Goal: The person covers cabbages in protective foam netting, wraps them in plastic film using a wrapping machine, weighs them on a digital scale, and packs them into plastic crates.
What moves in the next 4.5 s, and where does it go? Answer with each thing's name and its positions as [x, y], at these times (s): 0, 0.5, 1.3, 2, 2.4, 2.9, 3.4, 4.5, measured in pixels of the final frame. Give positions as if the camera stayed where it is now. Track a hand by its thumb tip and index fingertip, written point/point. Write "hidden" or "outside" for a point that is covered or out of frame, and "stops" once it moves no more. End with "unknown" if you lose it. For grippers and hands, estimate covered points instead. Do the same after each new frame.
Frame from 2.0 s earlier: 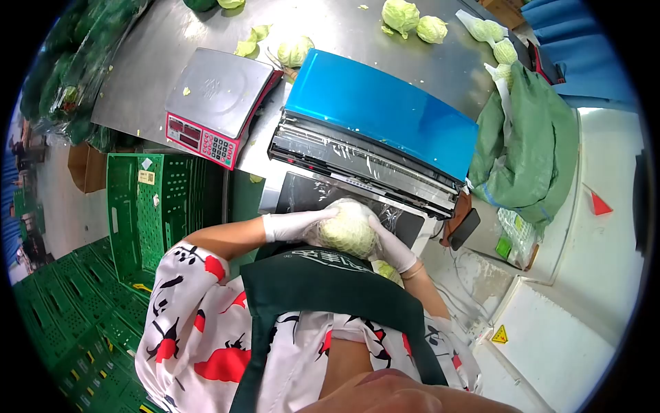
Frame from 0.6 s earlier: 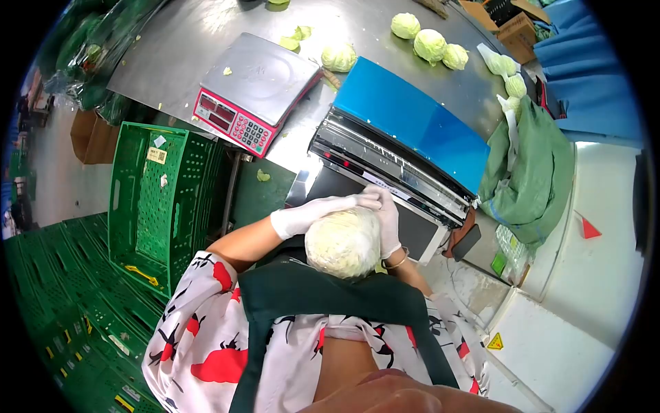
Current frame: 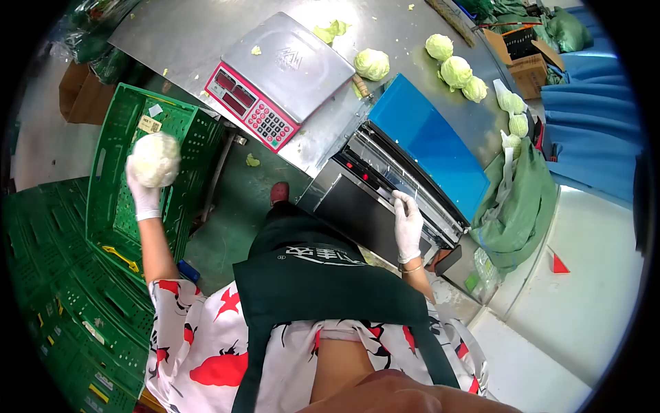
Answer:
pale green cabbage: [156, 159] [164, 132] stops
pale green cabbage: [456, 71] [456, 71] [456, 71] [456, 71] [456, 71] [452, 73] [459, 82] [445, 159]
white foam net sleeve: hidden hidden hidden hidden [506, 179] [484, 185] [502, 181] [469, 206]
left hand: [131, 158]/[148, 144] [144, 174]/[147, 176] [344, 117]/[353, 107] [472, 133]/[474, 131] [449, 86]/[444, 79] [468, 74]/[448, 68] [470, 71]/[464, 76] [467, 197]/[466, 194]
right hand: [396, 201]/[395, 193] [389, 182]/[388, 175] [409, 213]/[406, 208] [482, 217]/[481, 214] [504, 199]/[507, 196] [486, 186]/[484, 184] [505, 188]/[500, 185] [477, 220]/[485, 203]

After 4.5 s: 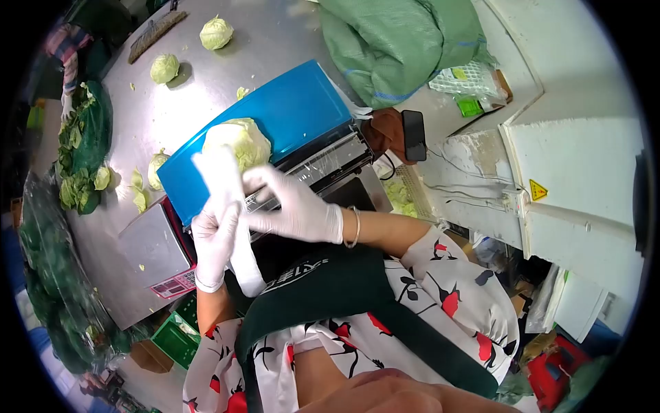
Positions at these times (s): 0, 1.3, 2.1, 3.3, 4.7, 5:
pale green cabbage: [239, 146] [239, 146] [239, 146] [217, 150] [218, 167] [218, 167]
white foam net sleeve: [233, 219] [253, 281] [280, 270] [204, 148] [220, 168] [220, 168]
clear plastic film: hidden hidden hidden hidden [256, 221] [213, 205]
left hand: [230, 205]/[234, 196] [245, 262]/[254, 254] [242, 276]/[256, 259] [175, 155]/[183, 130] [233, 260]/[234, 251] [199, 260]/[172, 224]
right hand: [247, 223]/[244, 178] [285, 224]/[277, 215] [308, 237]/[293, 227] [236, 117]/[230, 112] [322, 203]/[318, 198] [311, 180]/[296, 126]

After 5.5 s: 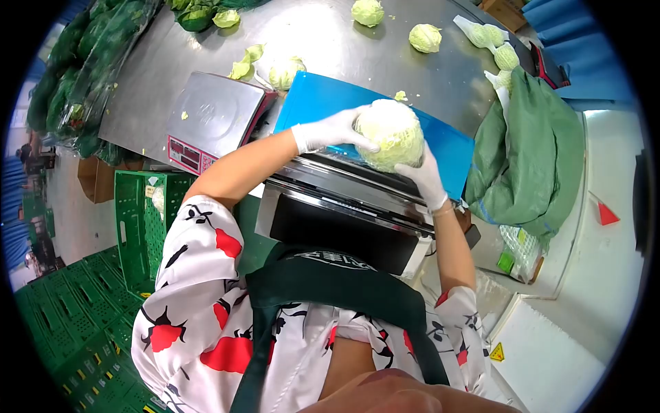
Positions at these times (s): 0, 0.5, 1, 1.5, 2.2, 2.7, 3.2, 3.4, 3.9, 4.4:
pale green cabbage: [390, 135] [341, 255] [337, 252] [344, 259] [309, 278] [177, 218] hidden hidden hidden hidden
white foam net sleeve: [390, 135] [340, 255] [334, 254] [341, 260] [291, 285] [170, 221] hidden hidden hidden hidden
clear plastic film: [384, 160] [335, 227] [325, 239] hidden hidden hidden hidden hidden hidden hidden
left hand: [378, 148]/[385, 114] [332, 242]/[337, 250] [289, 252]/[297, 241] [312, 257]/[317, 259] [282, 221]/[293, 213] [151, 219]/[163, 202] [135, 207]/[138, 207] [175, 105]/[167, 100] [368, 8]/[336, 6] [358, 6]/[351, 11]
right hand: [394, 165]/[408, 131] [368, 258]/[352, 260] [379, 275]/[377, 270] [355, 278]/[358, 272] [291, 220]/[288, 199] [320, 176]/[320, 167] [392, 152]/[392, 145] [458, 132]/[458, 126] [496, 106]/[510, 98] [482, 91]/[489, 87]

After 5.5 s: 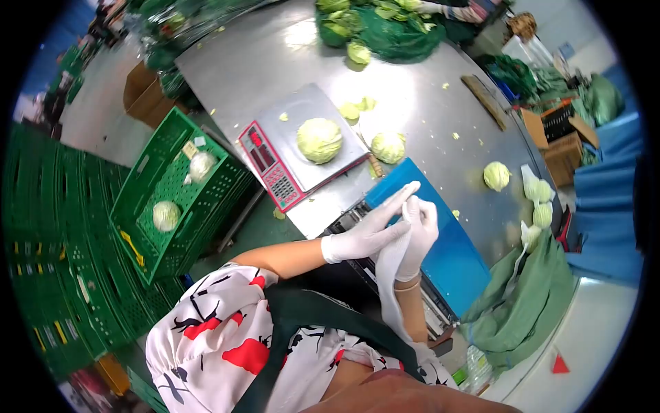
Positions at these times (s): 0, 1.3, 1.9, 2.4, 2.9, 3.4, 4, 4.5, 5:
pale green cabbage: [320, 140] [320, 140] [322, 143] [368, 190] [453, 250] [451, 269] [451, 269] [452, 262] [364, 320]
white foam net sleeve: [392, 263] [336, 223] [321, 139] [367, 186] [459, 249] [451, 269] [451, 269] [452, 262] [364, 320]
clear plastic film: hidden hidden hidden hidden hidden hidden [407, 325] [436, 273] [372, 301]
left hand: [408, 225]/[415, 187] [319, 234]/[332, 238] [294, 129]/[299, 134] [369, 189]/[382, 172] [464, 222]/[469, 220] [383, 212]/[390, 194] [369, 310]/[382, 307] [435, 274]/[454, 239] [359, 319]/[361, 308]
right hand: [415, 199]/[411, 205] [399, 191]/[369, 187] [347, 116]/[349, 137] [397, 172]/[387, 168] [464, 257]/[456, 247] [450, 298]/[465, 297] [431, 377]/[431, 373] [442, 281]/[465, 255] [375, 329]/[366, 322]

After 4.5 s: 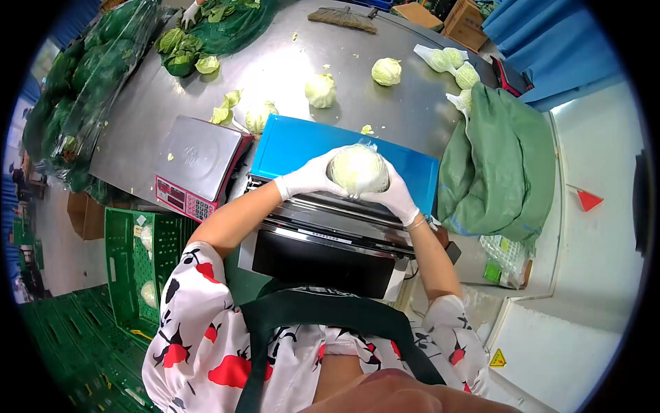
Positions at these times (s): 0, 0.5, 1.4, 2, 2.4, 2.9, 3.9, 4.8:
pale green cabbage: [358, 170] [318, 276] [314, 294] [288, 302] [147, 250] hidden hidden [145, 264]
pale green cabbage: [321, 91] [321, 91] [321, 91] [321, 91] [321, 91] [321, 91] [236, 83] [189, 144]
white foam net sleeve: [358, 170] [316, 277] [313, 294] [273, 307] [144, 252] hidden hidden hidden
white foam net sleeve: hidden hidden hidden hidden hidden hidden [443, 109] [317, 96]
clear plastic film: [353, 191] [313, 255] hidden hidden hidden hidden hidden hidden
left hand: [348, 193]/[350, 149] [305, 279]/[312, 268] [292, 299]/[293, 297] [270, 278]/[296, 276] [133, 249]/[142, 238] [139, 183]/[137, 179] [237, 100]/[221, 83] [252, 162]/[233, 131]
right hand: [361, 195]/[376, 156] [330, 280]/[327, 278] [311, 295]/[307, 291] [291, 278]/[295, 260] [308, 256]/[308, 246] [452, 153]/[450, 151] [454, 85]/[460, 75] [314, 99]/[315, 97]

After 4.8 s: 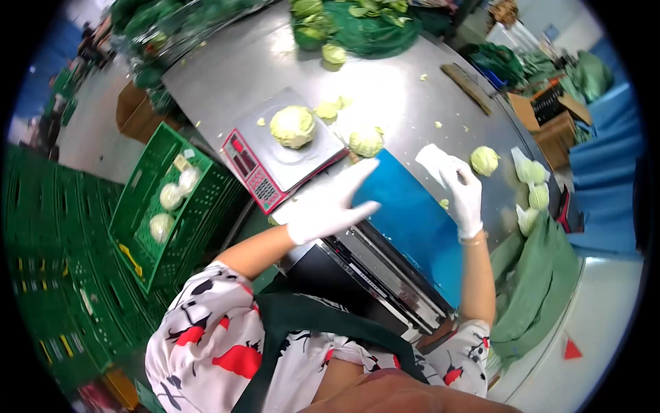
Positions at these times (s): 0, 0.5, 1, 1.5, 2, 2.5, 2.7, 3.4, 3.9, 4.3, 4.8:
pale green cabbage: [293, 126] [293, 126] [293, 126] [293, 126] [293, 126] [296, 157] [323, 169] [434, 246] [431, 247] [431, 247] [423, 250]
white foam net sleeve: [437, 165] [345, 245] [317, 261] [300, 199] [291, 138] [299, 150] [324, 168] [435, 247] [431, 247] [431, 247] [423, 250]
clear plastic film: hidden hidden hidden hidden hidden hidden hidden hidden [381, 270] [414, 304] [405, 268]
left hand: [375, 205]/[373, 165] [359, 212]/[370, 205] [288, 199]/[302, 191] [271, 209]/[285, 222] [259, 131]/[264, 125] [285, 135]/[305, 132] [308, 148]/[331, 149] [430, 248]/[441, 223] [350, 237]/[360, 220] [370, 298]/[394, 279] [415, 258]/[427, 227]
right hand: [444, 176]/[443, 172] [395, 181]/[395, 152] [338, 176]/[345, 154] [322, 166]/[308, 159] [321, 120]/[325, 127] [315, 126]/[313, 130] [369, 165]/[364, 174] [427, 255]/[445, 254] [418, 296]/[426, 293] [439, 351]/[453, 330] [429, 262]/[437, 244]

